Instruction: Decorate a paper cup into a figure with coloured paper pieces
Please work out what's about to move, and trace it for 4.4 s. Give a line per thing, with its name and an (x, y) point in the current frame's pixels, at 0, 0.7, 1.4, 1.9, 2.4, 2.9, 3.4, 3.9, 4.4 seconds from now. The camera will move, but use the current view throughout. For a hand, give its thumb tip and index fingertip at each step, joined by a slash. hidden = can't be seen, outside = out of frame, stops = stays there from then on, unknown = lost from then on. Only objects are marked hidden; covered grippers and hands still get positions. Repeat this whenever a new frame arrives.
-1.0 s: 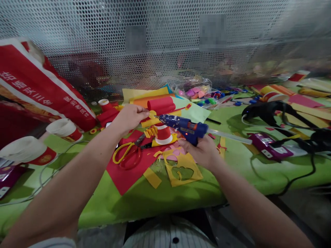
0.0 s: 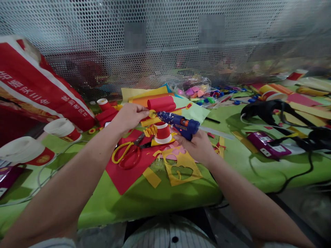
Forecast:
blue hot glue gun: (182, 125) (192, 123) (203, 120) (195, 120) stops
small yellow paper circle: (152, 114) (152, 113) (149, 113) (150, 114) (153, 116) (159, 112) stops
left hand: (150, 114)/(152, 116) (150, 114)/(151, 115) (147, 113)/(147, 115) (147, 114)/(148, 117) (146, 113)/(145, 119) (147, 114)/(148, 115) (148, 113)/(148, 114) (149, 114)/(151, 114) (150, 113)/(151, 113)
right hand: (172, 136)/(176, 136) (181, 133)/(184, 134) (200, 118)/(207, 124) (155, 119)/(153, 121) (154, 116)/(155, 120) (159, 112)/(163, 115) (162, 112)/(163, 114) stops

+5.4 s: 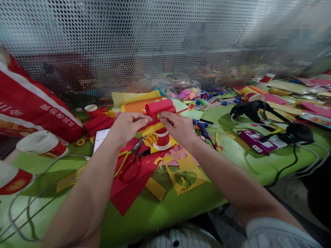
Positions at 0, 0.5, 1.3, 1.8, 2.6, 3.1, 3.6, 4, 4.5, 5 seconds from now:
small yellow paper circle: (160, 116) (163, 117) (163, 118) (162, 117) (161, 116) (161, 116) (158, 113) (156, 107) (159, 105) (160, 99)
red paper cup figure with hat and yellow arms: (162, 130) (162, 130) (162, 130) (162, 130) (162, 130) (162, 130) (159, 127) (158, 120) (159, 117) (159, 115)
left hand: (151, 121)/(152, 121) (151, 122)/(152, 121) (151, 122)/(153, 122) (150, 122)/(152, 121) (148, 121)/(151, 120) (147, 120)/(150, 121) (144, 116)/(145, 118) (141, 111)/(143, 113) (138, 118)/(138, 125) unknown
right hand: (161, 118)/(157, 116) (162, 115)/(174, 86) (161, 116)/(164, 75) (160, 116)/(161, 78) (184, 119)/(185, 108) (175, 135)/(176, 135) (156, 143)/(164, 138) (154, 133)/(162, 131) stops

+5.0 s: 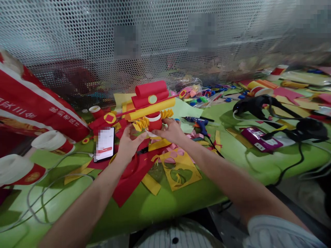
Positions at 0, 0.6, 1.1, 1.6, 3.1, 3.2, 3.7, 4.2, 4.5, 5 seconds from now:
small yellow paper circle: (153, 99) (145, 108) (115, 99) (128, 104) (142, 111) (139, 111) (144, 113) (143, 114) (125, 105) (115, 101)
red paper cup figure with hat and yellow arms: (154, 114) (148, 125) (126, 118) (134, 122) (146, 129) (145, 129) (147, 130) (146, 130) (133, 124) (124, 120)
right hand: (152, 131)/(160, 129) (156, 144)/(160, 138) (217, 134)/(215, 132) (203, 148)/(200, 148) (171, 134)/(171, 126) (170, 135)/(170, 126) (168, 140)/(169, 130) (165, 144)/(168, 131) (174, 131)/(174, 128) (167, 142)/(164, 143)

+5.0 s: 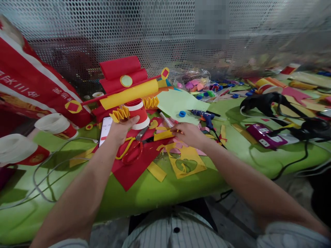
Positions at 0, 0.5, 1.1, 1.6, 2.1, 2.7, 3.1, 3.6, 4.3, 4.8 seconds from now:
blue hot glue gun: (206, 117) (206, 117) (206, 117) (206, 117) (206, 117) (206, 117) (206, 117) (206, 117) (205, 114) (204, 98)
small yellow paper circle: (126, 81) (133, 86) (130, 88) (132, 94) (139, 99) hidden hidden hidden hidden hidden
red paper cup figure with hat and yellow arms: (133, 104) (138, 107) (137, 107) (142, 109) (147, 113) (151, 122) (154, 123) stops
yellow ingot-shaped paper cutout: (154, 125) (156, 123) (158, 122) (163, 134) (166, 132) (171, 119) (174, 110) (169, 112) (160, 115) (155, 112)
left hand: (140, 118)/(132, 106) (143, 121)/(138, 112) (144, 119)/(140, 113) (152, 121)/(148, 119) (153, 120)/(151, 123) (145, 119)/(151, 123) (146, 125)/(143, 122) (163, 116)/(163, 119) (156, 120)/(157, 123) (150, 116)/(151, 118)
right hand: (173, 132)/(169, 133) (152, 126)/(153, 122) (161, 119)/(159, 119) (154, 131)/(151, 129) (157, 128)/(153, 126) (161, 121)/(158, 121) (178, 107)/(178, 109) (174, 110)/(175, 111) (202, 120)/(206, 121) (197, 107)/(201, 107)

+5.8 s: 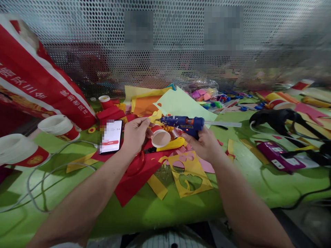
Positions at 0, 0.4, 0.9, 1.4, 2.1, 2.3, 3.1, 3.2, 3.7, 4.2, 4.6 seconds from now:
blue hot glue gun: (188, 125) (193, 121) (193, 121) (192, 122) (195, 122) (189, 124) (191, 123) (192, 123) (197, 119) (196, 118) (221, 106)
right hand: (181, 134)/(184, 131) (185, 130)/(187, 124) (186, 130)/(187, 124) (186, 131)/(185, 125) (186, 130)/(186, 125) (183, 132)/(184, 129) (185, 132)/(186, 127) (186, 131)/(187, 126) (188, 127)/(189, 123) (189, 128)/(189, 121) (209, 114)/(211, 113)

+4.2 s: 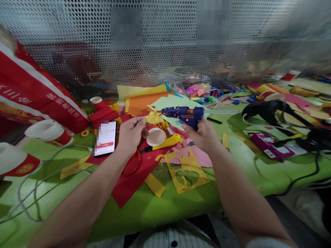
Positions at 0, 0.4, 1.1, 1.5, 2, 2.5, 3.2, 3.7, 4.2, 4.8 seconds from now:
blue hot glue gun: (188, 115) (213, 101) (207, 111) (209, 121) stops
red paper cup figure with hat and yellow arms: (153, 131) (153, 131) (153, 131) (153, 131) (152, 131) (152, 130) (154, 117) (156, 117) stops
yellow ingot-shaped paper cutout: (154, 118) (149, 112) (163, 119) (173, 134) (167, 136) (164, 124) (168, 123) (163, 127) stops
left hand: (147, 121)/(149, 123) (142, 117)/(145, 119) (154, 124)/(155, 130) (161, 136)/(167, 136) (149, 123)/(151, 127) (148, 126)/(147, 142) (161, 134)/(157, 131) (166, 136)/(157, 128) (170, 138)/(161, 127) (168, 135)/(160, 124)
right hand: (182, 125)/(182, 118) (202, 110)/(203, 109) (193, 111)/(193, 117) (169, 137)/(164, 144) (172, 131)/(172, 135) (169, 124)/(172, 128) (173, 125)/(175, 128) (171, 129)/(173, 131) (170, 129)/(171, 132) (171, 130)/(170, 133)

